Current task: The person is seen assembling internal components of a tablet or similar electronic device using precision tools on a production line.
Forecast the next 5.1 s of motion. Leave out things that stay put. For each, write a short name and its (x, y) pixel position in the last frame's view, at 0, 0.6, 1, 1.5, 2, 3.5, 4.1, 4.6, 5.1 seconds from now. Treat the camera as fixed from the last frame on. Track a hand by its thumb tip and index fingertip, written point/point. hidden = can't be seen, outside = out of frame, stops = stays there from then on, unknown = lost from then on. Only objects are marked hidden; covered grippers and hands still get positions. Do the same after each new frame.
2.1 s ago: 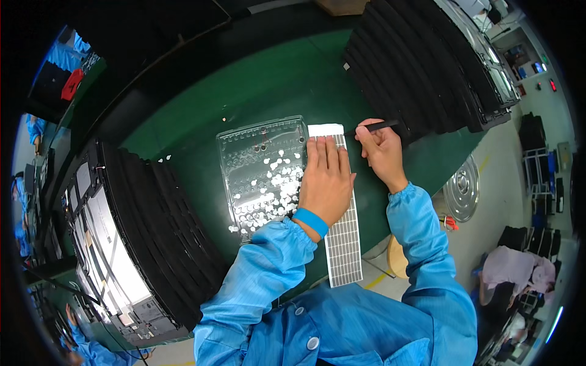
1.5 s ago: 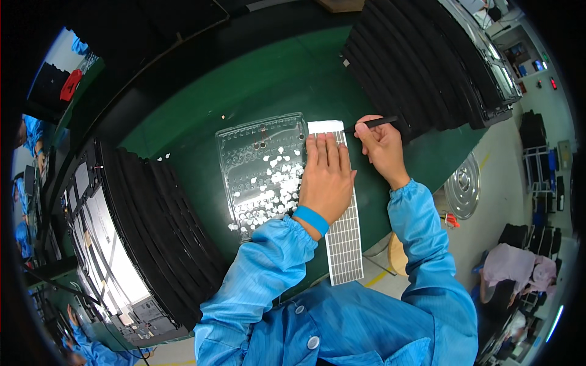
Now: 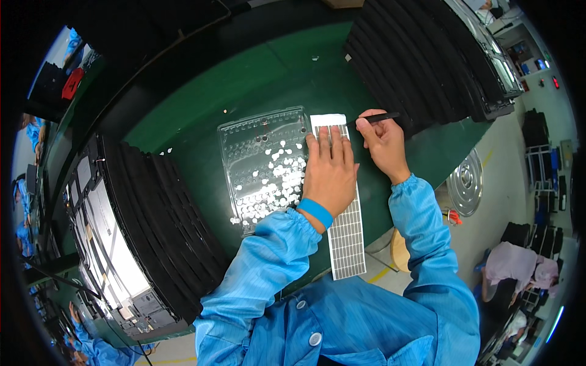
black tweezers: (375, 118) (375, 118) (393, 123) (97, 148) (73, 140) (75, 153) (329, 61) (373, 114) (364, 115)
small gray adhesive strip: (344, 130) (344, 130) (354, 131) (117, 239) hidden hidden hidden hidden hidden
left hand: (355, 163)/(341, 137) (354, 164)/(340, 137) (356, 160)/(343, 134) (327, 330)/(320, 305) (82, 269)/(68, 252) (89, 235)/(84, 214) (80, 300)/(63, 267) (347, 165)/(345, 147) (347, 162)/(340, 142)
right hand: (358, 121)/(359, 117) (357, 122)/(358, 118) (372, 122)/(373, 118) (80, 187)/(106, 142) (66, 166)/(79, 155) (71, 177)/(79, 167) (252, 89)/(260, 63) (356, 115)/(355, 111) (351, 114)/(351, 113)

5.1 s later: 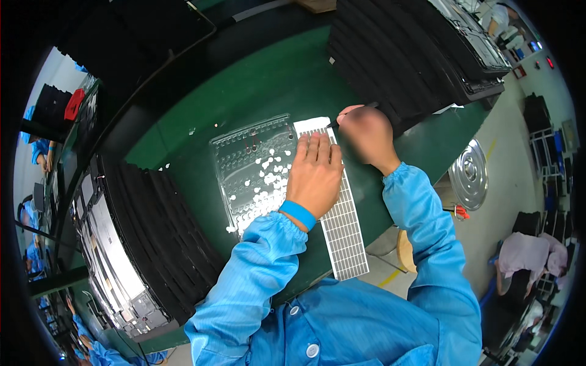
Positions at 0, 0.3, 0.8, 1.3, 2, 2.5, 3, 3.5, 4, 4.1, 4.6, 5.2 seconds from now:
black tweezers: (353, 116) (354, 115) (382, 118) (97, 117) (100, 134) (96, 145) (345, 88) (291, 128) (263, 124) (280, 121) (311, 228) (306, 254)
left hand: (339, 165)/(330, 146) (339, 165)/(332, 144) (335, 162)/(332, 140) (124, 316)/(112, 306) (93, 234)/(96, 221) (99, 228)/(103, 220) (82, 227)/(90, 203) (296, 305)/(304, 292) (287, 255)/(288, 244) (288, 243)/(288, 231) (275, 227)/(285, 211) (281, 237)/(281, 224)
right hand: (339, 117)/(340, 116) (340, 117)/(341, 117) (361, 119)/(362, 117) (83, 145)/(100, 137) (89, 158)/(100, 145) (91, 163)/(97, 150) (310, 86)/(304, 80) (283, 138)/(287, 132) (267, 136)/(278, 132) (268, 133)/(278, 135) (287, 240)/(289, 235) (291, 236)/(281, 228)

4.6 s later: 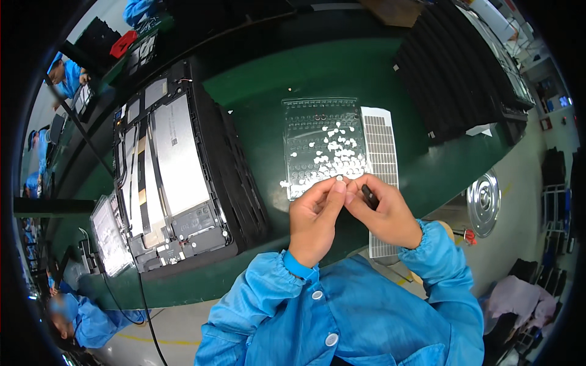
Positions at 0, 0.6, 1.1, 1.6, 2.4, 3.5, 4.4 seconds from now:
black tweezers: (368, 194) (360, 216) (378, 171) (336, 269) (230, 50) (197, 51) (181, 53)
tiny round component: (340, 178) (338, 189) (342, 206) (249, 284) (178, 90) hidden hidden
left hand: (339, 185)/(345, 176) (336, 199)/(337, 188) (336, 216)/(337, 208) (244, 289)/(237, 286) (168, 102)/(170, 94) (169, 100)/(167, 104) (166, 97)/(172, 97)
right hand: (345, 200)/(345, 197) (348, 199)/(345, 186) (357, 173)/(358, 159) (258, 294)/(245, 266) (202, 79)/(212, 79) (196, 91)/(202, 83) (187, 95)/(206, 78)

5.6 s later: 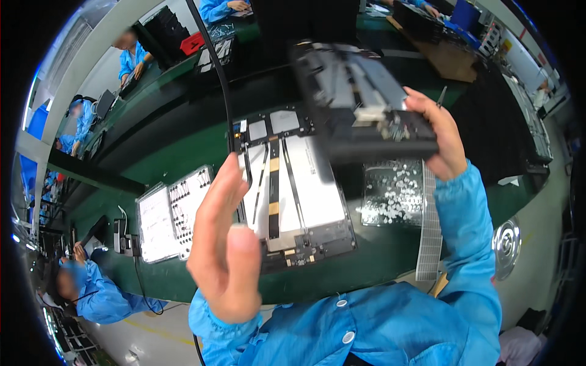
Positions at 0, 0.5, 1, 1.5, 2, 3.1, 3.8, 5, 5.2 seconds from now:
black tweezers: (441, 98) (464, 138) (480, 176) (462, 174) (454, 162) (453, 163) (456, 166) (278, 97) (275, 98)
black and silver tablet assembly: (362, 96) (339, 90) (368, 102) stops
left hand: (227, 231)/(224, 168) (211, 264)/(212, 225) (403, 306)/(409, 289) (431, 218)/(433, 204) (435, 196)/(433, 180) unknown
right hand: (413, 97)/(399, 88) (359, 85)/(359, 87) (487, 144)/(459, 150) (453, 167)/(450, 166) (445, 160)/(443, 161) (443, 161)/(442, 162) (446, 163)/(446, 164) (258, 107)/(270, 106) (254, 109)/(266, 110)

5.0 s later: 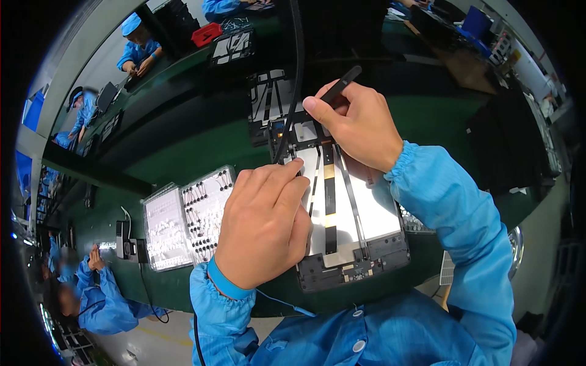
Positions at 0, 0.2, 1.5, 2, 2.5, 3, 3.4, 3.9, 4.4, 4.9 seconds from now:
black tweezers: (330, 95) (327, 96) (509, 173) (472, 170) (467, 171) (470, 172) (499, 169) (376, 88) (370, 96) (365, 97)
small gray adhesive strip: hidden hidden hidden hidden (450, 177) (453, 178) (477, 179) hidden hidden hidden
left hand: (291, 202)/(303, 181) (288, 195)/(301, 174) (313, 212)/(338, 172) (454, 210)/(458, 197) (447, 207)/(453, 191) (446, 208)/(453, 191) (458, 217)/(465, 200) (338, 204)/(354, 181) (333, 172)/(340, 152) (336, 165)/(341, 150)
right hand: (309, 103)/(318, 104) (305, 105)/(314, 108) (491, 166)/(489, 161) (463, 168)/(462, 167) (458, 169)/(458, 169) (461, 170)/(460, 170) (495, 165)/(488, 162) (357, 92)/(359, 96) (352, 102)/(357, 103) (349, 104)/(355, 105)

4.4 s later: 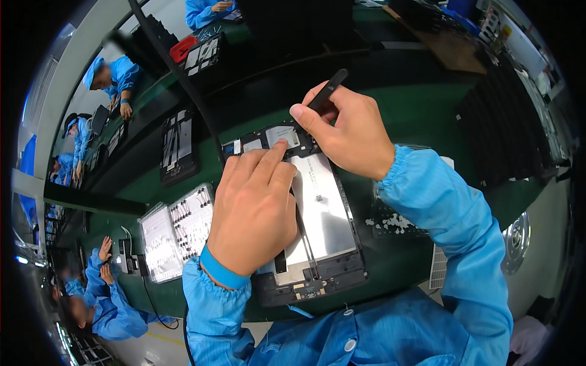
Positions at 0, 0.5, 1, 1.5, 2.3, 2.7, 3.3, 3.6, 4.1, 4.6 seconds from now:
black tweezers: (319, 100) (314, 102) (432, 82) (412, 150) (401, 138) (398, 138) (433, 211) (449, 266) (456, 236) (450, 238)
left hand: (280, 190)/(286, 168) (286, 181)/(289, 165) (284, 173)/(287, 159) (378, 308)/(394, 291) (400, 303)/(413, 291) (400, 299)/(411, 289) (408, 233)/(425, 240) (412, 239)/(418, 238) (417, 246)/(417, 243) (414, 252)/(416, 242)
right hand: (297, 111)/(307, 109) (295, 112)/(306, 111) (406, 94)/(407, 87) (406, 157)/(406, 150) (395, 148)/(399, 147) (392, 147)/(398, 146) (421, 244)/(427, 237) (429, 257)/(438, 247) (430, 240)/(423, 228) (424, 238)/(419, 228)

